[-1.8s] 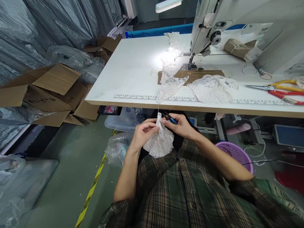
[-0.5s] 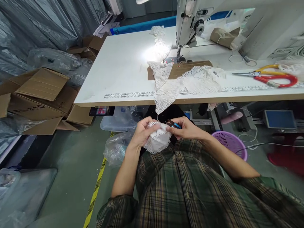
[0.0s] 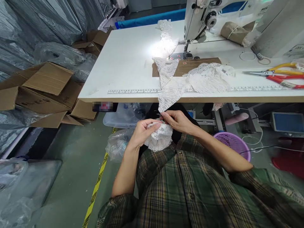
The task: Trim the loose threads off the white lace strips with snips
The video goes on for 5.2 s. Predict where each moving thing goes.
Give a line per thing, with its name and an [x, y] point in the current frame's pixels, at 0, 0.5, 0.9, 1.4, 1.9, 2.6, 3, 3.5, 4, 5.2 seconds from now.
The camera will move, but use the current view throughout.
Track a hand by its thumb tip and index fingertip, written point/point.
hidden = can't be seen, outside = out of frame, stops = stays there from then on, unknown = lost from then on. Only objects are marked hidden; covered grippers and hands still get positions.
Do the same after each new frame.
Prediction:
blue thread snips: [164, 116] [165, 121] [171, 121] [174, 114] [177, 120] [167, 111] [168, 116] [261, 59] hidden [263, 73]
chain of white lace pieces: [166, 54] [166, 54] [166, 54] [166, 66] [167, 65] stops
white lace piece: [170, 94] [170, 94] [169, 96] [161, 129] [162, 126] [162, 129] [162, 129] [196, 141] [188, 133] [183, 127]
scalloped white lace piece: [209, 78] [209, 78] [209, 78] [209, 78] [209, 78] [209, 78] [209, 78] [209, 78] [210, 78] [193, 126]
left hand: [162, 125]/[162, 123] [163, 126]/[163, 128] [162, 106]/[162, 112] [166, 137]/[156, 143] [170, 120]/[169, 117] [165, 119]/[165, 119] [167, 120]/[166, 122] [207, 124]/[207, 125] [192, 119]/[192, 121] [185, 118]/[187, 120]
right hand: [161, 114]/[162, 123] [161, 121]/[166, 130] [173, 118]/[168, 128] [171, 116]/[169, 125] [168, 123]/[169, 126] [168, 111]/[167, 117] [170, 114]/[171, 121] [267, 58]/[258, 67] [221, 67]/[219, 68] [189, 121]/[190, 121]

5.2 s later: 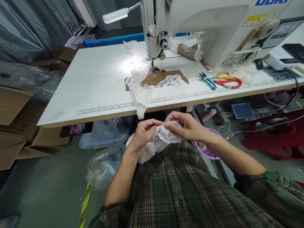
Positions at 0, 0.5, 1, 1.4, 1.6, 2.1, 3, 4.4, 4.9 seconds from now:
white lace piece: [161, 135] [160, 136] [161, 135] [161, 135] [162, 135] [162, 135] [172, 128] [168, 133] [167, 131]
scalloped white lace piece: [169, 132] [166, 136] [164, 136] [165, 136] [165, 136] [165, 136] [175, 127] [172, 133] [170, 131]
left hand: [161, 126]/[163, 127] [164, 133]/[161, 131] [162, 134]/[157, 134] [161, 134]/[155, 133] [163, 137]/[157, 129] [162, 138]/[158, 136] [154, 127]/[151, 122] [167, 132]/[161, 132] [165, 131]/[154, 125]
right hand: [163, 130]/[165, 128] [163, 131]/[167, 132] [167, 136]/[168, 137] [167, 136]/[169, 136] [166, 135]/[170, 135] [167, 136]/[170, 134] [179, 121]/[180, 119] [175, 132]/[176, 127] [174, 129]/[173, 122]

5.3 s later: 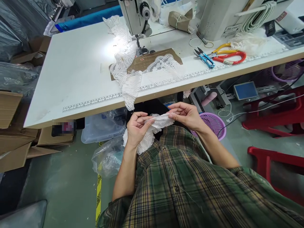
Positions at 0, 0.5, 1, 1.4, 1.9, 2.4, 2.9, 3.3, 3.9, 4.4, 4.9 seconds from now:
white lace piece: [161, 122] [160, 122] [160, 123] [160, 122] [157, 123] [154, 126] stops
scalloped white lace piece: [163, 121] [163, 121] [162, 122] [162, 121] [160, 122] [157, 127] [156, 128] [158, 130] [158, 131] [157, 130] [157, 127]
left hand: [155, 122]/[146, 117] [155, 122]/[148, 116] [155, 124]/[148, 116] [155, 123]/[146, 113] [151, 121]/[144, 115] [150, 124]/[147, 126] [154, 127]/[146, 127] [152, 126]/[145, 119] [153, 131]/[149, 131] [152, 128]/[144, 121] [149, 125]/[141, 119]
right hand: [168, 118]/[168, 109] [168, 118]/[168, 110] [168, 119]/[168, 111] [168, 118]/[168, 111] [165, 121]/[163, 115] [154, 125]/[154, 125] [153, 127]/[155, 127] [153, 129]/[153, 127] [155, 130]/[154, 130] [153, 128]/[153, 129] [154, 128]/[155, 125]

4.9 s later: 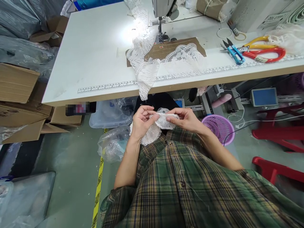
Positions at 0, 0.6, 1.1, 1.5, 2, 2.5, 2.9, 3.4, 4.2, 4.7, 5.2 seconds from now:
white lace piece: [165, 120] [164, 118] [165, 115] [172, 111] [169, 109] [165, 112] [172, 110] [172, 112] [170, 110] [170, 107] [174, 107]
scalloped white lace piece: [168, 120] [167, 118] [167, 115] [175, 110] [171, 109] [169, 105] [188, 101] [188, 103] [191, 101] [184, 98] [189, 98]
left hand: [160, 117]/[152, 110] [158, 114]/[150, 109] [158, 108]/[151, 106] [170, 101]/[166, 98] [165, 105]/[162, 105] [177, 95]/[171, 101] [178, 96]/[173, 96] [179, 102]/[176, 95] [169, 102]/[163, 105] [177, 101]/[172, 98] [180, 107]/[177, 99]
right hand: [166, 120]/[165, 119] [172, 114]/[170, 116] [173, 110]/[170, 112] [180, 105]/[178, 108] [177, 106]/[174, 103] [169, 109]/[167, 107] [193, 97]/[189, 97] [194, 94]/[192, 101] [191, 94]/[190, 97] [176, 103]/[179, 97] [184, 99]/[184, 100]

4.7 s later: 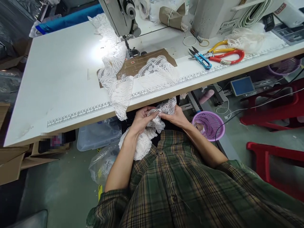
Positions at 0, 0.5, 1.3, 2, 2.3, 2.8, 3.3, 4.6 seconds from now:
white lace piece: [155, 119] [157, 121] [158, 123] [154, 125] [153, 128] [152, 133] [151, 133] [160, 145]
scalloped white lace piece: [167, 108] [170, 109] [171, 111] [157, 122] [155, 125] [155, 132] [155, 132] [162, 143]
left hand: [160, 114]/[156, 110] [163, 120]/[159, 111] [165, 122]/[161, 111] [153, 116]/[156, 118] [153, 117]/[154, 120] [153, 135]/[152, 130] [150, 138]/[150, 130] [161, 160]/[159, 159]
right hand: [160, 115]/[162, 107] [164, 112]/[166, 111] [164, 115]/[167, 112] [160, 129]/[153, 126] [157, 141]/[155, 138] [157, 121]/[150, 119] [159, 132]/[155, 122] [161, 130]/[161, 127]

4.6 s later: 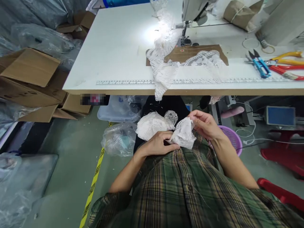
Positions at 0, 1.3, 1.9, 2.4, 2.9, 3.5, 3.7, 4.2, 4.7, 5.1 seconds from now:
white lace piece: [182, 134] [183, 115] [190, 112] [207, 114] [217, 124] [247, 140] [231, 158] [185, 127] [176, 131] [178, 129]
scalloped white lace piece: [185, 133] [187, 114] [194, 111] [212, 114] [222, 123] [251, 142] [235, 160] [188, 127] [178, 130] [180, 129]
scalloped white lace strip: [205, 65] [205, 65] [205, 65] [199, 66] [197, 80] [197, 95] [185, 120] [171, 125] [171, 131] [173, 129]
left hand: [179, 147]/[176, 146] [167, 117]/[163, 105] [180, 110]/[180, 103] [214, 91]/[217, 75] [221, 51]/[211, 49] [210, 92]/[211, 80] [191, 110]/[200, 101] [176, 107]/[182, 123] [183, 129]/[180, 131] [175, 130]/[174, 128]
right hand: [189, 120]/[188, 119] [191, 110]/[189, 111] [202, 106]/[194, 104] [215, 104]/[209, 108] [227, 111]/[218, 117] [251, 137]/[234, 134] [227, 146]/[213, 142] [183, 118]/[184, 119] [187, 127]/[185, 129] [184, 133]/[183, 131]

